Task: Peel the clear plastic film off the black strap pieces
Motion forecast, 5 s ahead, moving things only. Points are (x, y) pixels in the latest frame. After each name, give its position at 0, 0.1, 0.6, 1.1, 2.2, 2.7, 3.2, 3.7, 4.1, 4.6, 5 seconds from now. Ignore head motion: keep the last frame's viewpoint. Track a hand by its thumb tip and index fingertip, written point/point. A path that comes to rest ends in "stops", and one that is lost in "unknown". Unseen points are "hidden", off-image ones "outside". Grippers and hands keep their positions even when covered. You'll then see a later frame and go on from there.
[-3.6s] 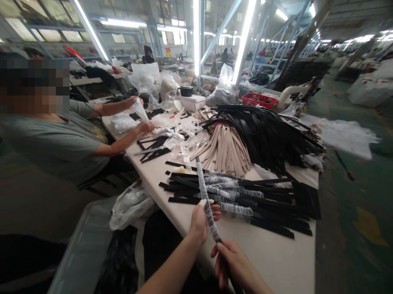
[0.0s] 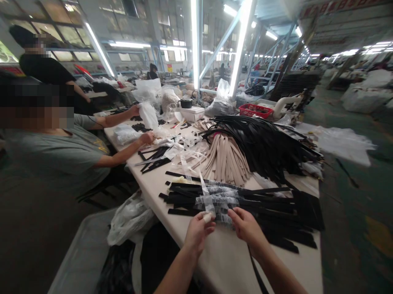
black strap: (255, 270) (241, 275) (245, 286) (249, 293) outside outside outside outside outside outside (239, 283)
clear plastic film sleeve: (206, 194) (209, 199) (210, 200) (207, 200) (209, 202) (200, 201) (203, 201) (203, 202) (210, 200) (210, 200) (206, 207)
left hand: (213, 215)/(211, 215) (218, 225)/(216, 224) (217, 224)/(219, 225) (214, 218)/(215, 220) (216, 218)/(220, 224) (209, 213)/(215, 216) (210, 215)/(215, 216) (211, 217)/(217, 217) (212, 219)/(219, 219) (215, 219)/(219, 220) (214, 223)/(219, 231)
right hand: (229, 212)/(229, 218) (219, 216)/(220, 222) (217, 230)/(219, 236) (224, 223)/(221, 232) (216, 227)/(213, 241) (217, 226)/(212, 236) (216, 225)/(211, 237) (217, 225)/(211, 238) (216, 225)/(211, 237) (218, 228)/(212, 235) (217, 236)/(214, 242)

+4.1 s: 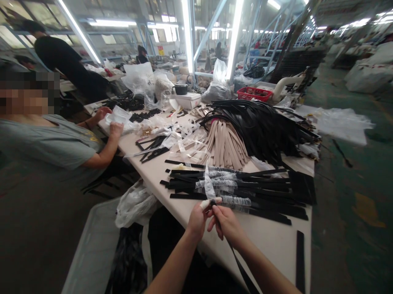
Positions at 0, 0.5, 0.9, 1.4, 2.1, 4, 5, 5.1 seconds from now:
black strap: (241, 270) (238, 263) (235, 251) (220, 216) (228, 217) (221, 219) (224, 225) (224, 225)
clear plastic film sleeve: (208, 183) (208, 183) (204, 189) (194, 181) (172, 215) (184, 202) (196, 204) (196, 201)
left hand: (210, 200)/(217, 200) (213, 200)/(217, 201) (212, 203)/(217, 210) (206, 197)/(214, 200) (210, 204)/(219, 209) (207, 202)/(214, 202) (202, 200)/(206, 202) (211, 203)/(215, 207)
right hand: (214, 205)/(209, 216) (216, 207)/(211, 214) (215, 214)/(213, 220) (219, 218)/(217, 223) (224, 217)/(223, 228) unknown

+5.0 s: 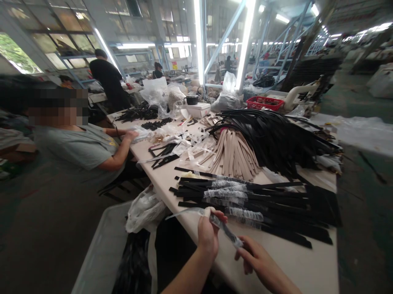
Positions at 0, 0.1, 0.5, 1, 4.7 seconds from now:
black strap: (234, 239) (234, 239) (222, 226) (221, 210) hidden
clear plastic film sleeve: (205, 213) (206, 211) (204, 193) (216, 198) hidden
left hand: (212, 210)/(215, 212) (221, 214)/(225, 219) (206, 189)/(211, 187) (223, 211)/(228, 213) (192, 167)/(192, 165)
right hand: (237, 245)/(234, 246) (235, 243)/(229, 235) (227, 243)/(227, 252) (223, 219)/(220, 228) (268, 201)/(266, 199)

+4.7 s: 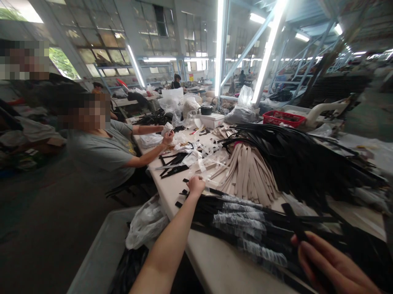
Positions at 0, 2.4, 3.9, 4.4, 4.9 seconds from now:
black strap: (304, 241) outside hidden outside outside
clear plastic film sleeve: (200, 165) (208, 206) (204, 216) (204, 211) (205, 212)
left hand: (203, 181)/(203, 179) (223, 246)/(227, 245) (228, 252)/(229, 252) (226, 237)/(228, 239) (228, 237)/(232, 242)
right hand: (303, 247)/(297, 240) (229, 249)/(230, 259) unknown

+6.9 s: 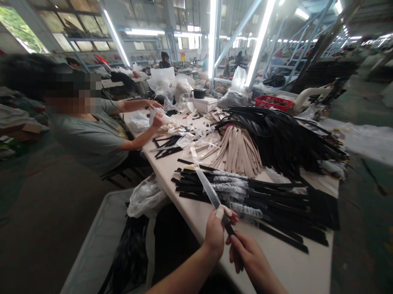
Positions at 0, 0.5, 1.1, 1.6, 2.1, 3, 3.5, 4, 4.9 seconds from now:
black strap: (230, 232) (226, 221) (223, 223) (222, 221) (225, 220) (215, 232) (237, 191) (249, 185) hidden
clear plastic film sleeve: (206, 184) (211, 191) (210, 192) (210, 193) (213, 195) (226, 262) (223, 224) (230, 180) hidden
left hand: (224, 210)/(231, 218) (229, 218)/(235, 225) (219, 208)/(224, 209) (215, 200)/(219, 200) (219, 211)/(225, 211) (213, 185)/(217, 185) (231, 207)/(233, 208) (231, 185)/(230, 174) (220, 181)/(221, 173)
right hand: (230, 234)/(228, 246) (229, 232)/(228, 247) (226, 230)/(223, 244) (225, 232)/(222, 245) (224, 225)/(222, 228) (203, 166)/(205, 170) (283, 134)/(276, 133) (300, 172)/(306, 167) (259, 160)/(262, 160)

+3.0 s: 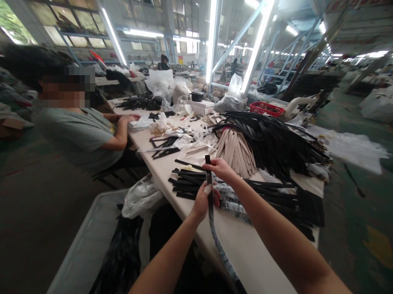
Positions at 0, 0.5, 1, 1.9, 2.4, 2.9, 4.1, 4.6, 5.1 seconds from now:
black strap: (213, 229) (234, 189) (244, 185) hidden hidden hidden hidden hidden hidden
clear plastic film sleeve: (223, 256) (220, 221) (227, 180) hidden hidden hidden hidden hidden hidden
black strap: hidden hidden hidden hidden hidden hidden (223, 236) (219, 206) (223, 211)
clear plastic film sleeve: hidden hidden hidden hidden (206, 151) (206, 164) (202, 179) (208, 178) (205, 182)
left hand: (211, 184)/(215, 184) (227, 204)/(230, 206) (227, 184)/(226, 175) (216, 182)/(218, 173) (201, 159)/(202, 157) (205, 175)/(206, 177) (205, 211)/(210, 204) (207, 193)/(207, 193) (206, 191)/(207, 192)
right hand: (202, 166)/(204, 170) (276, 137)/(269, 136) (290, 173)/(295, 169) (253, 162)/(256, 162) unknown

